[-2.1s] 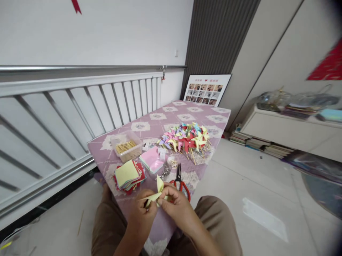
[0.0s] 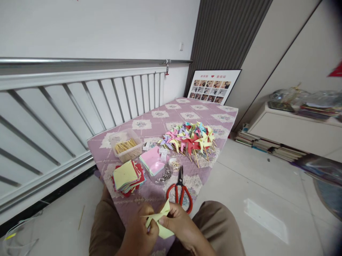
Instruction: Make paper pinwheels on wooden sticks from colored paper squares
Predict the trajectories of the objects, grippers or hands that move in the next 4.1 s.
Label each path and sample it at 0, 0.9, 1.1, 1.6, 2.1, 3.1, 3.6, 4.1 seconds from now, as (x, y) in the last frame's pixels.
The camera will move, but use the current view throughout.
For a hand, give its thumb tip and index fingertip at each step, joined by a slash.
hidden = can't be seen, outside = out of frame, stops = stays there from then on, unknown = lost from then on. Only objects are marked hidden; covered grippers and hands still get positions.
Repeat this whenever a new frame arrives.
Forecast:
yellow paper pinwheel: (160, 218) (157, 222) (157, 221) (157, 219) (155, 216) (151, 216) (138, 200) (138, 192)
right hand: (157, 220)/(154, 216) (154, 226)/(150, 220) (155, 223)/(151, 218) (153, 221)/(151, 217) (151, 219)/(148, 215) (149, 214)/(147, 216) (151, 205)/(152, 209) (151, 208)/(150, 212)

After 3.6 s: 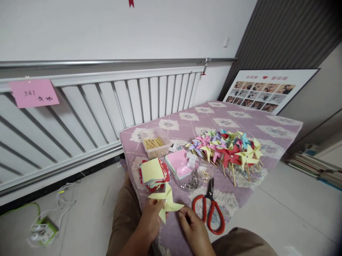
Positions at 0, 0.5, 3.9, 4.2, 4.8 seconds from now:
yellow paper pinwheel: (166, 202) (166, 193) hidden (173, 196) (173, 177)
thin wooden stick: hidden hidden (186, 166) (198, 175) (191, 189)
left hand: (168, 198)/(167, 198) (167, 192)/(165, 191) unknown
right hand: (179, 212)/(178, 216) (178, 215)/(175, 218) (192, 168)/(194, 181) (206, 179)/(206, 192) (197, 191)/(196, 193)

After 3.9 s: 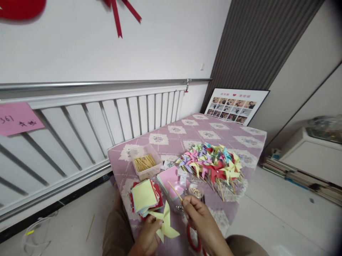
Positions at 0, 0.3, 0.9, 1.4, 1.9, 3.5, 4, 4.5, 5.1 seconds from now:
yellow paper pinwheel: hidden (166, 227) (165, 211) (154, 208) (151, 205) hidden (162, 227) (161, 224) (160, 222)
thin wooden stick: (177, 193) (188, 204) (183, 221) (186, 212) (201, 228) (170, 224) (169, 223) stops
right hand: (182, 197)/(186, 209) (196, 209)/(197, 221) (189, 224)/(188, 224) (192, 212)/(189, 209) (205, 206)/(201, 208) (174, 227)/(169, 234) (173, 226)/(169, 235) stops

